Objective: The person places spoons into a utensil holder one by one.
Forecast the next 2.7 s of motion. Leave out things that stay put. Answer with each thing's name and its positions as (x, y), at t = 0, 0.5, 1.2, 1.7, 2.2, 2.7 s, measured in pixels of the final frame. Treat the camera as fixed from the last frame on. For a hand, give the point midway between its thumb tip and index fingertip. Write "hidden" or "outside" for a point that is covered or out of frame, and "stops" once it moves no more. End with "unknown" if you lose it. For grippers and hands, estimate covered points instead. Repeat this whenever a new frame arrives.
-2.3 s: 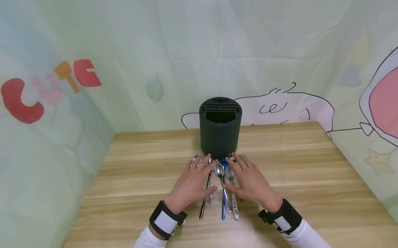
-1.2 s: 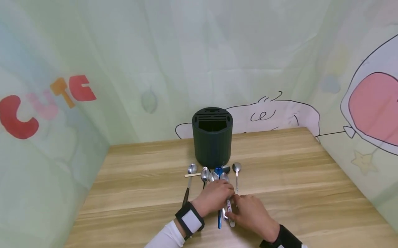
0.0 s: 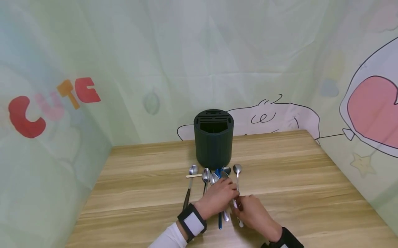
spoon with white patterned handle: (234, 202) (232, 177) (226, 176) (226, 173) (219, 159) (216, 134)
left hand: (226, 196) (221, 164) (219, 175) (218, 170) (212, 156) (209, 133)
right hand: (227, 206) (224, 186) (218, 187) (218, 166) (213, 151) (210, 128)

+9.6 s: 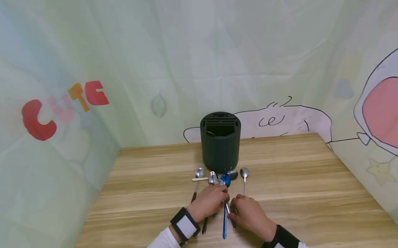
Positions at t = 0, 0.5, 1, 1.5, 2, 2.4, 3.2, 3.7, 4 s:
plain silver spoon: (227, 205) (227, 206) (228, 203) (230, 194) (225, 178) (224, 178) (232, 176) (234, 153) (234, 138)
left hand: (217, 200) (217, 200) (217, 199) (220, 179) (211, 168) (219, 179) (225, 178) (226, 156) (225, 141)
right hand: (223, 210) (221, 212) (223, 209) (226, 198) (221, 189) (219, 190) (223, 173) (227, 152) (227, 137)

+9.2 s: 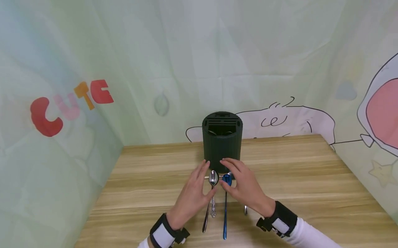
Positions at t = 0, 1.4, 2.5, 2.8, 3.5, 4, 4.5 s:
silver spoon with ornate handle: (213, 198) (212, 198) (215, 192) (216, 191) (217, 173) stops
long black spoon: (208, 206) (209, 204) (218, 205) stops
left hand: (206, 175) (204, 188) (204, 188) (206, 183) (204, 162) (211, 169) (211, 169)
right hand: (212, 171) (207, 198) (210, 196) (210, 192) (211, 179) (210, 178) (213, 169)

